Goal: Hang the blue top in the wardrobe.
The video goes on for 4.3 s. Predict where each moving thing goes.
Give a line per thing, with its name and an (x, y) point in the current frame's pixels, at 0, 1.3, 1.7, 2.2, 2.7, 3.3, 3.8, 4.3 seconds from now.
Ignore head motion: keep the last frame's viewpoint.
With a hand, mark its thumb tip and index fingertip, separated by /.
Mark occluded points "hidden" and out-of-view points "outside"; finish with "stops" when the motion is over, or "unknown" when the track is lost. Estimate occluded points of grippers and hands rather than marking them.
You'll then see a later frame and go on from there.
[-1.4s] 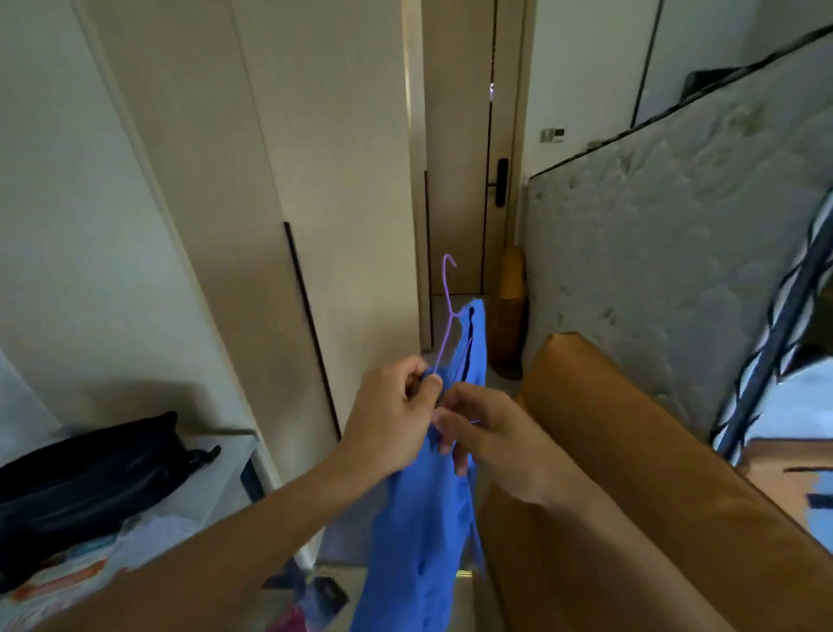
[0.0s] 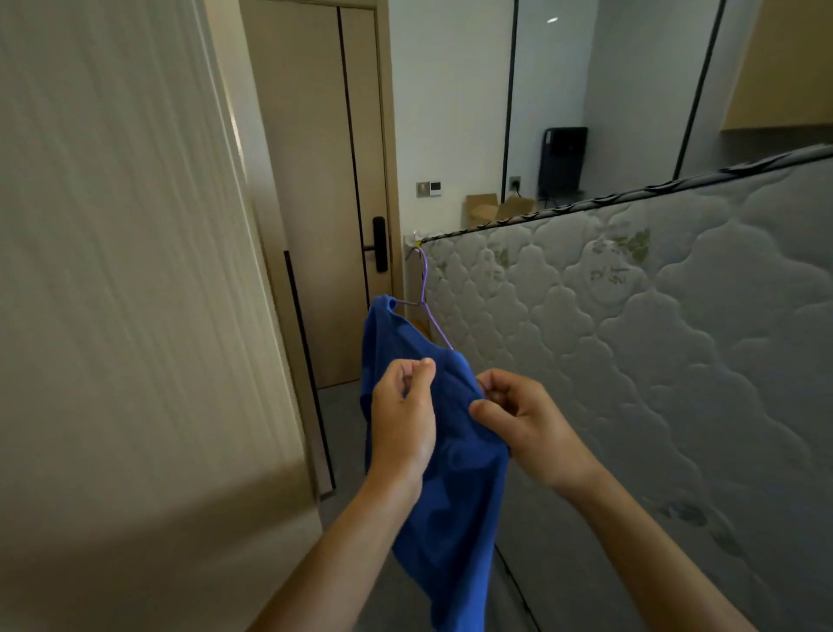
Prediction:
blue top: (445, 456) (257, 282) (158, 253) (62, 220) outside (3, 241) (82, 215) hidden
purple wire hanger: (426, 305) (218, 199) (114, 158) outside outside outside (24, 140) hidden
left hand: (427, 359)/(432, 384) (194, 248)/(209, 257) (104, 229)/(120, 241) (25, 169)/(45, 181) (9, 192)/(30, 204) (29, 210)/(53, 219) (115, 253)/(138, 258) (316, 286)/(317, 301)
right hand: (468, 399)/(467, 406) (268, 241)/(270, 247) (144, 191)/(154, 197) outside outside outside (68, 249)/(67, 253) (290, 306)/(287, 310)

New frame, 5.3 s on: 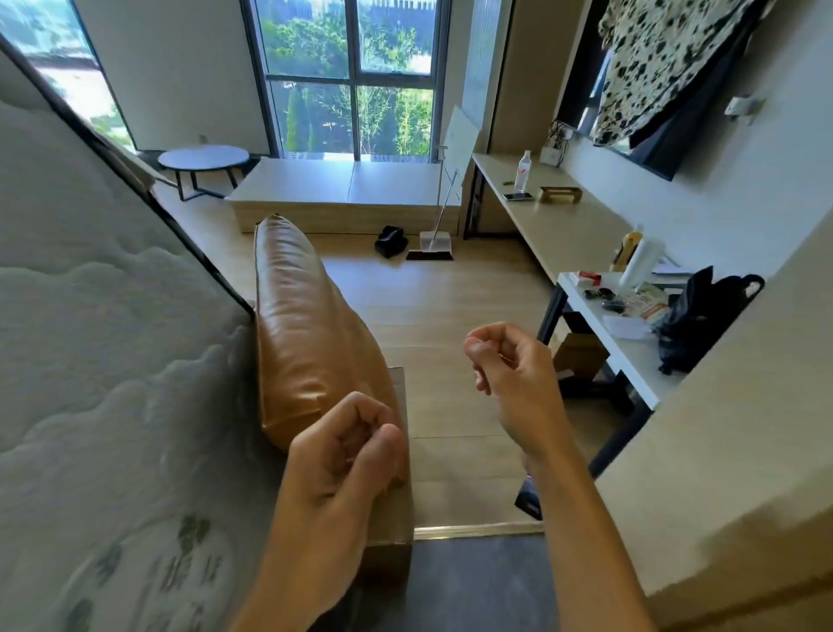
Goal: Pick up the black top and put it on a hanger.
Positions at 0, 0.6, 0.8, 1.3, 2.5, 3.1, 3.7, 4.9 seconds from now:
left hand: (408, 431)/(410, 453) (391, 272)/(383, 287) (387, 246)/(386, 262) (451, 221)/(443, 236) (446, 118)/(447, 125) (385, 95)/(386, 102) (292, 88)/(296, 91) (99, 85)/(107, 88)
right hand: (469, 341)/(466, 344) (421, 235)/(422, 239) (424, 233)/(425, 238) (451, 220)/(452, 222) (447, 125)/(447, 126) (380, 103)/(381, 105) (291, 100)/(293, 103) (100, 101)/(101, 102)

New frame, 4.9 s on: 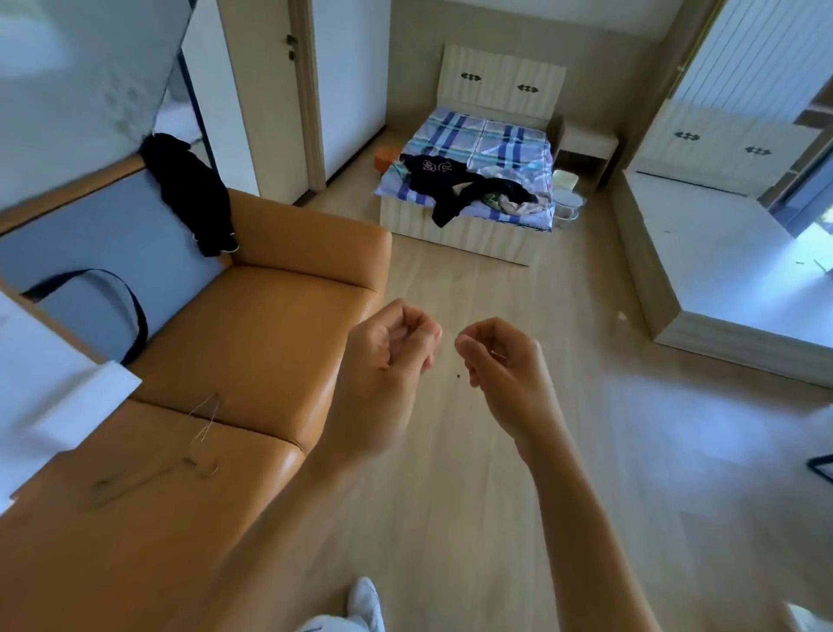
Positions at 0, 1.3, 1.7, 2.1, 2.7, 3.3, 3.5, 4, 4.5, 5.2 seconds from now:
black top with pearl-trimmed collar: (193, 193) (193, 193) (193, 193) (193, 193) (195, 198) (172, 159) (154, 126) (138, 113) (134, 102) (175, 108)
left hand: (437, 322)/(435, 351) (272, 95)/(279, 106) (224, 87)/(232, 95) (188, 77)/(195, 88) (170, 117)/(175, 128) (164, 121)/(164, 120) (176, 101)/(133, 86) (95, 1)/outside outside outside
right hand: (458, 338)/(457, 343) (284, 113)/(286, 120) (242, 118)/(245, 125) (201, 127)/(201, 126) (166, 184)/(162, 177) (154, 98)/(148, 100) (143, 49)/(126, 38) (124, 3)/outside (140, 19)/(112, 2) outside/(129, 8)

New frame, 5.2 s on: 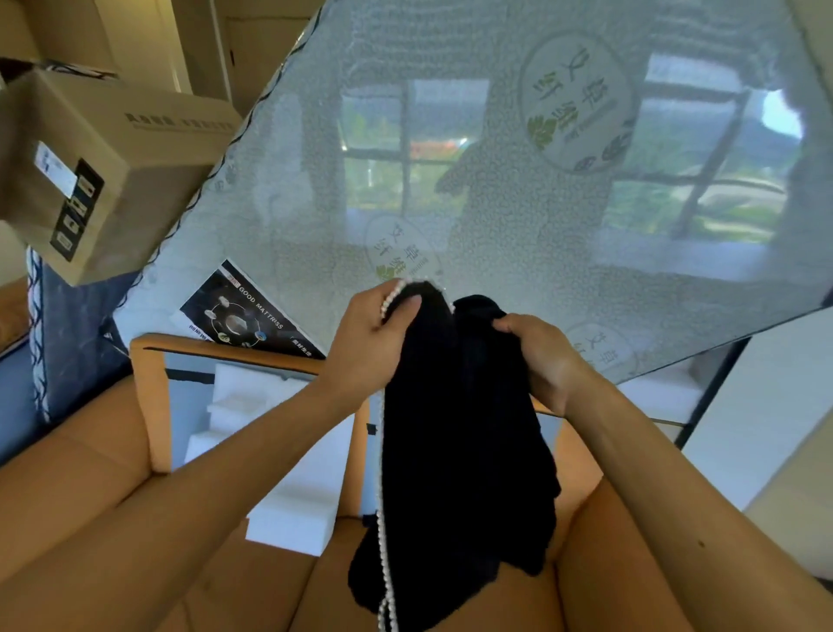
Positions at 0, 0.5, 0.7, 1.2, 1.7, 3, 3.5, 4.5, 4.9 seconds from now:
black top with pearl-trimmed collar: (462, 450) (428, 464) (405, 452) (451, 481) (409, 472) outside outside outside (272, 607)
green wire hanger: (216, 626) (216, 626) (216, 626) (216, 626) (216, 626) (216, 626) outside (249, 530) (313, 443)
left hand: (418, 298)/(431, 311) (425, 274)/(428, 279) (414, 272)/(411, 273) (439, 379)/(443, 372) (405, 287)/(393, 327) (275, 615)/(277, 609) outside (218, 625)/outside (270, 513)/(259, 545)
right hand: (490, 326)/(473, 336) (408, 374)/(406, 351) (458, 370)/(438, 371) (436, 357)/(438, 339) (505, 421)/(483, 413) (318, 590)/(328, 591) outside (277, 511)/(285, 527) (351, 430)/(343, 446)

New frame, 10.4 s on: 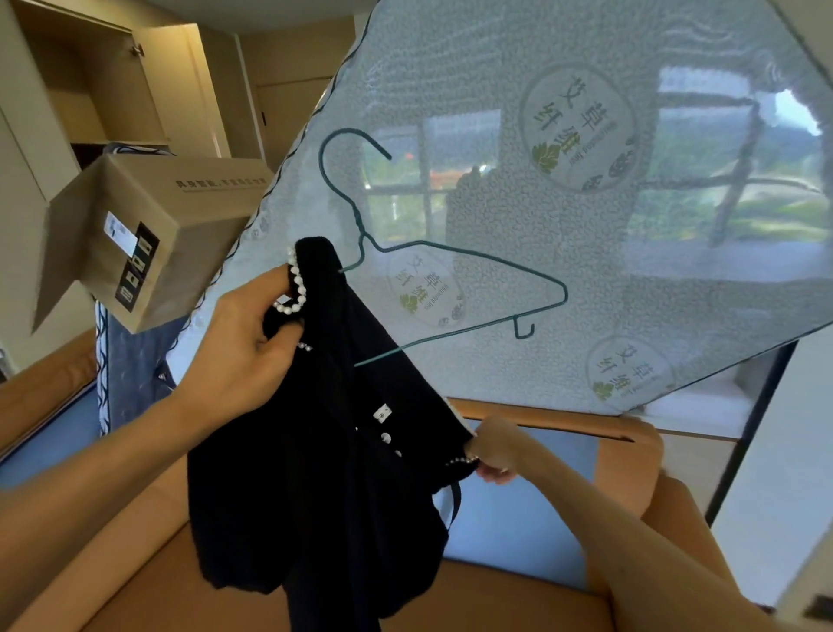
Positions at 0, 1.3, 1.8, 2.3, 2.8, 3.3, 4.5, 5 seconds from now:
black top with pearl-trimmed collar: (332, 456) (317, 489) (323, 492) (338, 495) (376, 469) (396, 452) (367, 550) outside
green wire hanger: (391, 287) (339, 338) (314, 384) (359, 380) (353, 350) (401, 315) (318, 366) outside
left hand: (291, 315)/(329, 289) (254, 374)/(283, 338) (212, 398)/(219, 394) (261, 410)/(295, 400) (282, 379)/(281, 369) (277, 321)/(257, 361) (182, 414)/(189, 410) outside
right hand: (472, 455)/(477, 468) (478, 492)/(461, 455) (514, 454)/(452, 393) (458, 400)/(407, 356) (451, 340)/(486, 365) (496, 314)/(525, 344) (432, 334)/(447, 360) (7, 399)/(62, 408)

